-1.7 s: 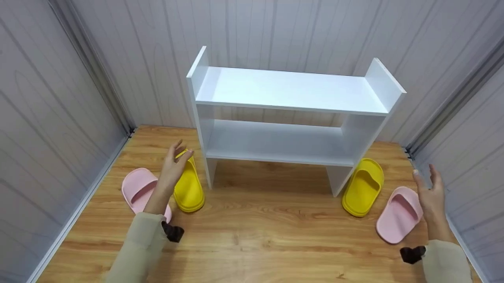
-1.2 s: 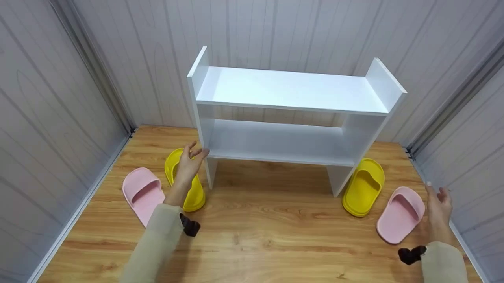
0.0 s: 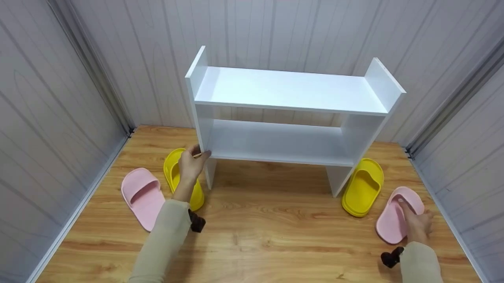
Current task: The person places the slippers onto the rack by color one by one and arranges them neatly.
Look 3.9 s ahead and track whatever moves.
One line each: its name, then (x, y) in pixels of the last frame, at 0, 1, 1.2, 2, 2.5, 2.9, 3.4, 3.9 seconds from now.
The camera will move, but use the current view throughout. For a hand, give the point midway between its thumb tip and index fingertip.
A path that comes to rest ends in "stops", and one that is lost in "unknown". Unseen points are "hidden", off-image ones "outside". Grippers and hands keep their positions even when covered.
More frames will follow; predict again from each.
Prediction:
pink slipper: (398, 214) (399, 212) (399, 212) (400, 212) (402, 209) (401, 209) (400, 204) (395, 193)
right hand: (413, 204) (403, 204) (403, 204) (403, 204) (404, 200) (401, 200) (400, 192) (395, 179)

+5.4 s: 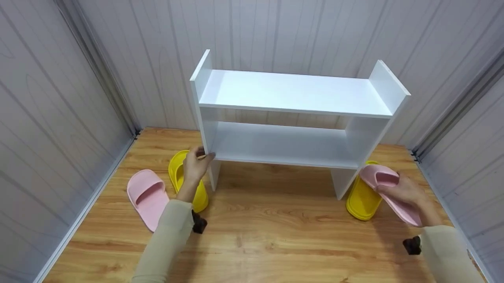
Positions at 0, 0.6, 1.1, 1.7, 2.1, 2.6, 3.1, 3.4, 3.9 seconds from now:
pink slipper: (391, 193) (386, 204) (376, 215) (355, 206) (345, 199) (335, 189) (334, 179) (333, 169) (334, 154)
right hand: (383, 179) (379, 191) (368, 202) (345, 196) (334, 191) (325, 183) (323, 173) (324, 163) (327, 148)

